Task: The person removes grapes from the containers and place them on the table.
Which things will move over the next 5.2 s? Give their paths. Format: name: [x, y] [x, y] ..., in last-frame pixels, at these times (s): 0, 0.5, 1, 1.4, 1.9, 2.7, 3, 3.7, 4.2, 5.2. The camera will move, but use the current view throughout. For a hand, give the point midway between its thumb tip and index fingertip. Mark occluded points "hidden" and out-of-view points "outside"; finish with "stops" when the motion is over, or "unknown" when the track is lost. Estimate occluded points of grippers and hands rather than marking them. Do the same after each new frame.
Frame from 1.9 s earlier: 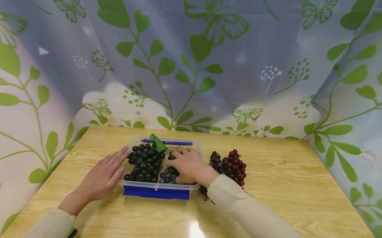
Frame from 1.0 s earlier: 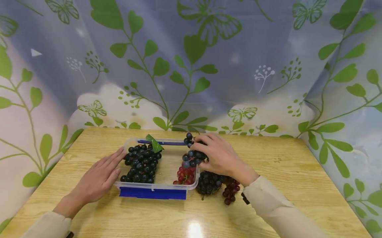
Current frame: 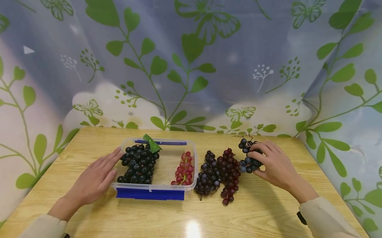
small blue-black grape bunch: [250, 158] [249, 171] [246, 177] stops
right hand: [247, 161] [248, 175] [245, 178] [246, 178] [245, 178] [246, 167] [248, 157] [237, 147] [220, 145] [179, 154]

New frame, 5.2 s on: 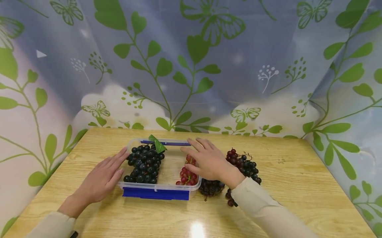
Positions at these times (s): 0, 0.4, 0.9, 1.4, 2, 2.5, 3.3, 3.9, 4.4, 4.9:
small light red grape bunch: [188, 173] [188, 173] [188, 173] [188, 173] [185, 175] [184, 176] [185, 177] [185, 176] [182, 172] [194, 162]
right hand: [184, 154] [180, 157] [179, 162] [180, 168] [181, 174] [183, 172] [185, 172] [186, 175] [180, 168] [192, 155]

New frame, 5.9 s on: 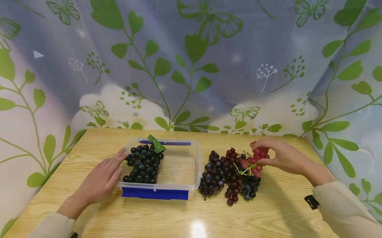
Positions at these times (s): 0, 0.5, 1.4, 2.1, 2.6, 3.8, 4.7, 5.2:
small light red grape bunch: [255, 162] [268, 169] [271, 180] [267, 177] [266, 179] [265, 180] [260, 175] [260, 175]
right hand: [251, 154] [262, 164] [263, 176] [259, 173] [258, 172] [261, 171] [249, 154] [232, 147]

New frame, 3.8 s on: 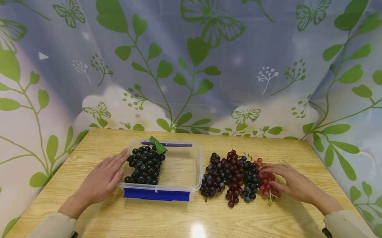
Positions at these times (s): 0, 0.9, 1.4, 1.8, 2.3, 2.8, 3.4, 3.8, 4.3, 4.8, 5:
right hand: [262, 173] [250, 156] [233, 149] [214, 145] [190, 143] [165, 151] [149, 164] [148, 166] [149, 166] [149, 164] [147, 164]

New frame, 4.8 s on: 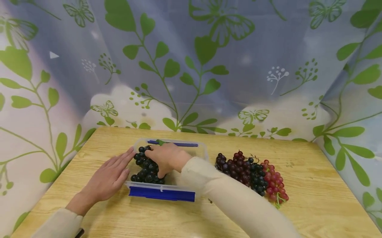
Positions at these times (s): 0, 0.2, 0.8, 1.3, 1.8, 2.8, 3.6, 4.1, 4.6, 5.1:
large black grape bunch with leaf: [150, 165] [149, 166] [150, 166] [150, 165] [151, 165] [172, 163] [211, 141] [249, 141] [281, 160] [294, 177]
right hand: [155, 163] [153, 163] [153, 162] [153, 163] [154, 163] [172, 155] [215, 134] [252, 136] [283, 150] [294, 167]

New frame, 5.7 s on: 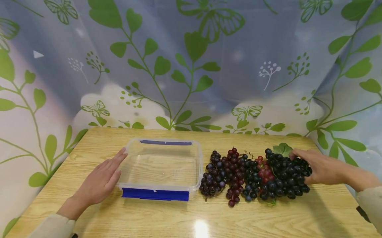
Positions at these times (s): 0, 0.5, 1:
right hand: [290, 168] [295, 170] [297, 169]

